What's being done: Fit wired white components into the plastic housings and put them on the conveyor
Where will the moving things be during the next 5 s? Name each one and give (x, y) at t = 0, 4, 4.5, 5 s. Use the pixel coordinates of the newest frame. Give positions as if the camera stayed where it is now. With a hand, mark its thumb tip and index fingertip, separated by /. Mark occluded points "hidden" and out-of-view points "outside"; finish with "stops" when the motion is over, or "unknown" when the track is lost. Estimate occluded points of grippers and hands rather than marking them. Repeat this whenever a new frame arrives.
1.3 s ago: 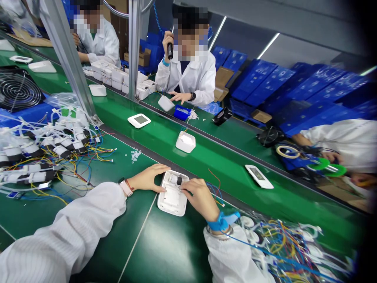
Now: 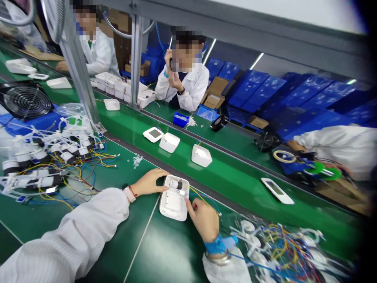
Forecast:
white plastic housing: (175, 198) (140, 126) hidden hidden

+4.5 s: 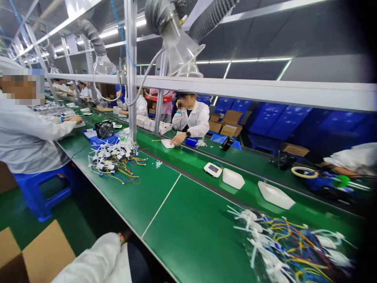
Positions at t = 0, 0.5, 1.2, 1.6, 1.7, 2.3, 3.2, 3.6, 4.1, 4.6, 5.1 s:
wired white pump with tubing: hidden hidden (112, 159) (143, 137) (146, 147) (174, 206) (186, 202) (186, 204) stops

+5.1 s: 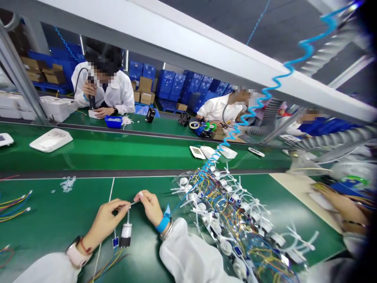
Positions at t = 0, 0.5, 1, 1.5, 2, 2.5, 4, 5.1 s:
white plastic housing: (51, 140) (51, 140) (51, 140) (67, 147) (93, 173) (104, 229) (114, 217) (110, 216)
wired white pump with tubing: (126, 234) (118, 241) (110, 239) (107, 229) (97, 245) (64, 265) (121, 195) (122, 196)
left hand: (129, 207)/(131, 207) (115, 212)/(116, 215) (103, 221)/(105, 215) (98, 217)/(99, 209) (78, 248)/(88, 234) (64, 260)/(60, 266) (113, 200)/(117, 195) (115, 213)/(118, 187)
right hand: (140, 192)/(134, 203) (130, 184)/(125, 194) (87, 162)/(82, 162) (77, 152)/(81, 150) (118, 170)/(119, 176) (133, 218)/(134, 224) (125, 199)/(127, 198) (116, 206)/(115, 209)

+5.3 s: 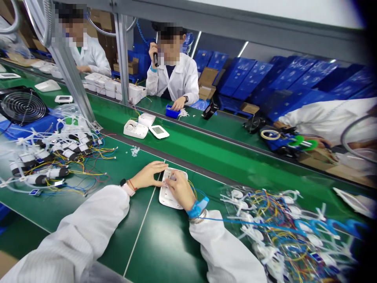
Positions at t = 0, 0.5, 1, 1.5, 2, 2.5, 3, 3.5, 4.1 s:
white plastic housing: (173, 189) (173, 189) (173, 190) (173, 191) (173, 190) (172, 190) (173, 189) (198, 191) (179, 194)
left hand: (166, 186)/(171, 168) (165, 185)/(170, 167) (167, 184)/(173, 170) (179, 180)/(176, 182) (176, 191)/(179, 168) (175, 191)/(180, 169) (175, 181)/(179, 168) (165, 162)/(169, 160) (172, 165)/(174, 169)
right hand: (167, 181)/(164, 182) (181, 184)/(183, 183) (180, 183)/(180, 181) (180, 183)/(180, 182) (180, 185)/(180, 184) (181, 187)/(180, 186) (184, 191)/(188, 194) (194, 189)/(190, 196) (189, 186)/(191, 197)

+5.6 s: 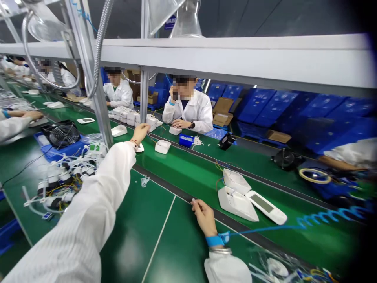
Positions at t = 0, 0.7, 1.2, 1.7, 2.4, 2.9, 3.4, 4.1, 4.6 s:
wired white pump with tubing: hidden (49, 202) (57, 201) outside (156, 260) (170, 242) stops
right hand: (193, 200)/(191, 207) (150, 203)/(152, 206) (147, 190)/(148, 192) (144, 186)/(145, 189) (165, 196)/(165, 199) (190, 223)/(189, 224) (195, 217)/(193, 219) (185, 218)/(184, 220) (184, 219)/(184, 219)

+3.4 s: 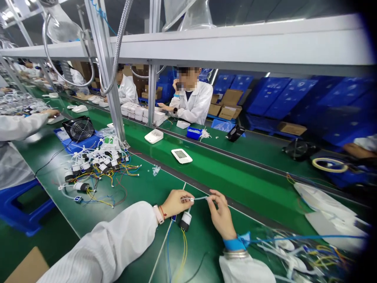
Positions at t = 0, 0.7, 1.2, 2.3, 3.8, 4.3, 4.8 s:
white plastic housing: (154, 136) (154, 136) (154, 136) (154, 136) (188, 157) (196, 169) hidden
wired white pump with tubing: (186, 221) (187, 220) (187, 221) (185, 222) hidden (193, 207) (167, 250)
right hand: (206, 200)/(204, 202) (198, 200)/(196, 202) (197, 201)/(196, 201) (206, 191)/(204, 193) (200, 162)/(203, 163) (211, 179)/(209, 179) unknown

